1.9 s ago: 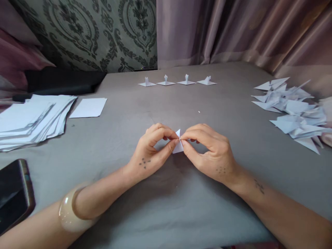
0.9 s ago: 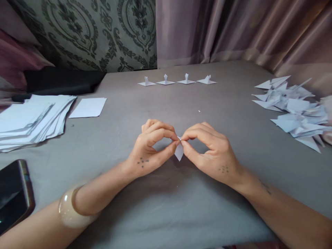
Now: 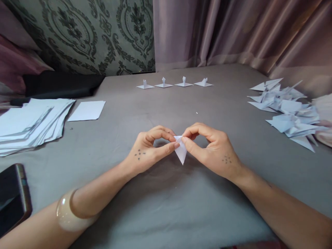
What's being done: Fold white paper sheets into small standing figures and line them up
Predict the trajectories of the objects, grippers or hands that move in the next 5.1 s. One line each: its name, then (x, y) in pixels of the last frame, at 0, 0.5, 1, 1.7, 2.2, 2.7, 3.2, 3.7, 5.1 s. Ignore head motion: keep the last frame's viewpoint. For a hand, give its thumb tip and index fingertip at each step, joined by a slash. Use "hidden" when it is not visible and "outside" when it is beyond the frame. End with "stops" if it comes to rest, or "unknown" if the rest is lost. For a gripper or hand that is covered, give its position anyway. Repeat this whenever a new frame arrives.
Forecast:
small folded white paper figure: (181, 149) (176, 136) (180, 141) (179, 138) (180, 138) (178, 137) stops
left hand: (179, 145)/(177, 145) (171, 132)/(169, 135) (173, 134)/(174, 137) (176, 136)/(174, 134) (177, 138)/(175, 136) (178, 139)/(175, 136) (177, 140)/(175, 135) (178, 143)/(175, 133) (175, 136)/(170, 135)
right hand: (184, 140)/(185, 143) (188, 132)/(185, 134) (182, 136)/(181, 137) (183, 130)/(181, 135) (184, 128)/(180, 134) (185, 129)/(179, 132) (182, 132)/(180, 134) (179, 136)/(178, 132) (176, 144)/(181, 128)

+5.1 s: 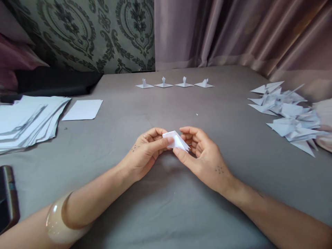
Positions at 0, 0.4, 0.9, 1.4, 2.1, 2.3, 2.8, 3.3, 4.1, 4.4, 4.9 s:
small folded white paper figure: (176, 140) (180, 142) (171, 95) (163, 100) (160, 106) (160, 105) (160, 105) (160, 107) (162, 113) (165, 110) (164, 115)
left hand: (175, 139)/(169, 138) (179, 146)/(175, 137) (172, 103)/(164, 100) (164, 99)/(159, 99) (161, 104)/(160, 106) (161, 103)/(159, 105) (162, 104)/(160, 106) (160, 104)/(160, 106) (163, 106)/(162, 110) (167, 106)/(165, 106) (169, 109)/(166, 114)
right hand: (176, 148)/(181, 131) (181, 144)/(185, 124) (175, 100)/(177, 102) (166, 100)/(165, 103) (163, 110)/(162, 108) (163, 109)/(162, 107) (164, 108)/(162, 107) (163, 108)/(161, 107) (164, 108)/(166, 99) (168, 104)/(171, 96) (163, 104)/(164, 110)

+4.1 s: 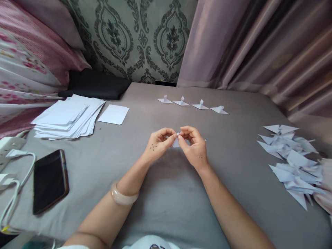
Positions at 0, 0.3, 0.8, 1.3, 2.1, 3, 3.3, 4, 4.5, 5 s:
small folded white paper figure: (176, 140) (179, 139) (178, 143) (174, 132) (177, 132) (171, 137) (171, 135) (171, 132) (171, 134) (174, 132)
left hand: (179, 136)/(177, 137) (182, 137)/(180, 134) (183, 140)/(180, 141) (179, 136)/(176, 137) (176, 135)/(174, 136) (176, 134)/(171, 138) (172, 128)/(172, 133) (173, 129)/(172, 132) (170, 127)/(170, 134) (175, 131)/(173, 135)
right hand: (179, 137)/(182, 130) (183, 134)/(186, 128) (179, 136)/(179, 139) (179, 133)/(175, 134) (182, 131)/(178, 135) (174, 139)/(170, 140) (172, 137)/(171, 136) (172, 138)/(173, 133) (171, 137)/(172, 143) (171, 138)/(172, 143)

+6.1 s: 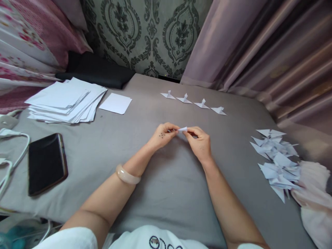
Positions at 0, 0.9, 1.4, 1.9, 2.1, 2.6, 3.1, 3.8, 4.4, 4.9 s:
small folded white paper figure: (182, 130) (181, 142) stops
left hand: (179, 132)/(182, 132) (179, 142)/(180, 139) (177, 141)/(179, 140) (175, 141)/(177, 141) (176, 140)/(177, 141) (177, 138)/(177, 140) (177, 138)/(176, 140) (177, 138)/(175, 140) (176, 138)/(176, 137) (176, 144)/(179, 145)
right hand: (184, 132)/(182, 131) (187, 146)/(183, 139) (185, 144)/(183, 140) (185, 144)/(183, 141) (185, 143)/(183, 141) (186, 141)/(183, 142) (186, 140)/(184, 141) (185, 140)/(184, 142) (185, 140)/(187, 140) (192, 140)/(188, 135)

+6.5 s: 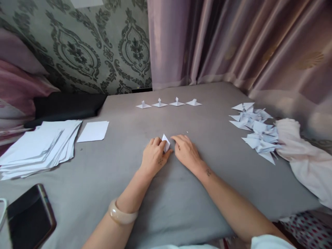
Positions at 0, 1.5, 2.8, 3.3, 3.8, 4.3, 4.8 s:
left hand: (170, 150)/(167, 145) (162, 142)/(162, 141) (163, 151)/(167, 146) (164, 148)/(167, 147) stops
right hand: (181, 141)/(173, 137) (166, 144)/(165, 142) (174, 149)/(169, 146) (173, 149)/(169, 146) (172, 146)/(170, 146) stops

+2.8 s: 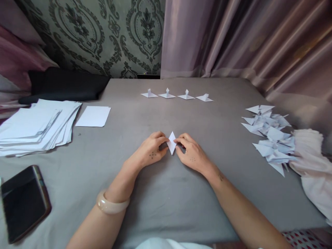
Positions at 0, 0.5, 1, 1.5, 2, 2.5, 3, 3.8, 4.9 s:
left hand: (166, 147)/(171, 142) (168, 144)/(171, 144) (167, 142)/(169, 144) (167, 140)/(167, 143) (168, 141)/(168, 143) (168, 140)/(167, 144) (168, 140)/(167, 143) (169, 145)/(173, 145) (164, 152)/(170, 143)

